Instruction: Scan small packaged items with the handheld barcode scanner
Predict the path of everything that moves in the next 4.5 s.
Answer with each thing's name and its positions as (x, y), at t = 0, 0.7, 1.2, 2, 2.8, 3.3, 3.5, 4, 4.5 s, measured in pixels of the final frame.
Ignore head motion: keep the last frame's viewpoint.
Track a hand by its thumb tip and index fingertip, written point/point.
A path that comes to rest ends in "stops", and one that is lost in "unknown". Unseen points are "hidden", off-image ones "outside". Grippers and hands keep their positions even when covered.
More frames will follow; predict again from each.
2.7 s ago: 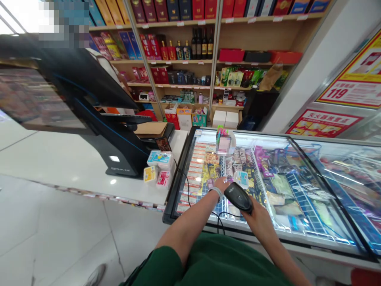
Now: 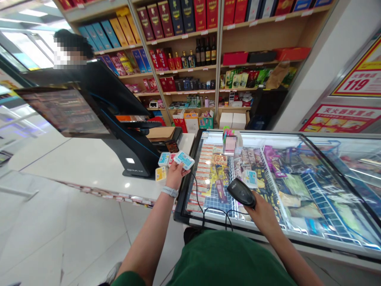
small pack with blue label: (184, 160) (194, 164) (201, 165) (208, 164) stops
left hand: (184, 163)/(182, 159) (198, 172)/(193, 161) (199, 173)/(196, 166) (204, 171)/(202, 164) stops

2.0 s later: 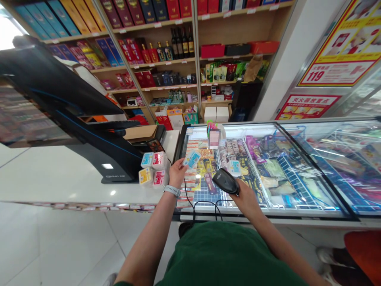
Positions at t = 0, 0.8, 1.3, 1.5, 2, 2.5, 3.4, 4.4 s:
black handheld barcode scanner: (226, 181) (225, 182) (226, 182) (225, 181) (225, 182) (225, 181) (225, 168) (220, 172)
right hand: (233, 191)/(231, 184) (232, 191)/(230, 184) (231, 191)/(230, 184) (231, 190)/(230, 184) (232, 191)/(230, 185) (232, 191)/(230, 184) (231, 178)/(230, 172) (227, 181)/(225, 175)

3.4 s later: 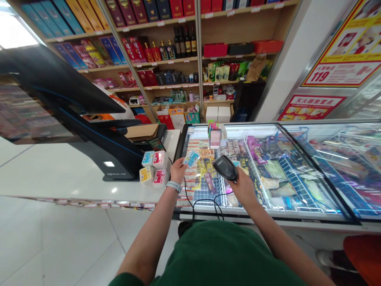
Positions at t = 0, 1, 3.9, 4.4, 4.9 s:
black handheld barcode scanner: (225, 168) (220, 173) (231, 175) (228, 174) (223, 174)
small pack with blue label: (191, 158) (195, 155) (235, 167) stops
right hand: (231, 179)/(230, 172) (227, 182)/(225, 176) (236, 183)/(235, 178) (234, 184)/(233, 177) (229, 183)/(228, 178)

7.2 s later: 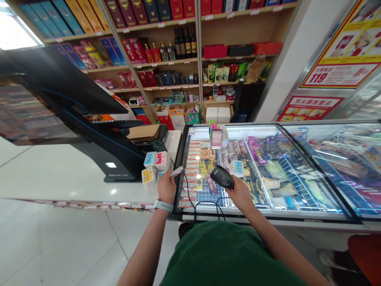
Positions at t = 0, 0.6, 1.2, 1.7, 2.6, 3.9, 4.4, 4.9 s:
small pack with pink label: (176, 172) (183, 174) (189, 178) (189, 180) (191, 173) (188, 164) stops
left hand: (171, 177)/(173, 171) (180, 179)/(181, 174) (182, 177)/(184, 176) (187, 179)/(181, 170) (192, 179)/(189, 172) (188, 172)/(184, 161) stops

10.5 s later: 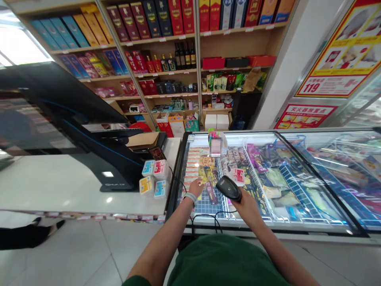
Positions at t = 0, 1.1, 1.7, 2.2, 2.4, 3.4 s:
small pack with blue label: (160, 188) (161, 186) (162, 189) (164, 188) (169, 187) (183, 194)

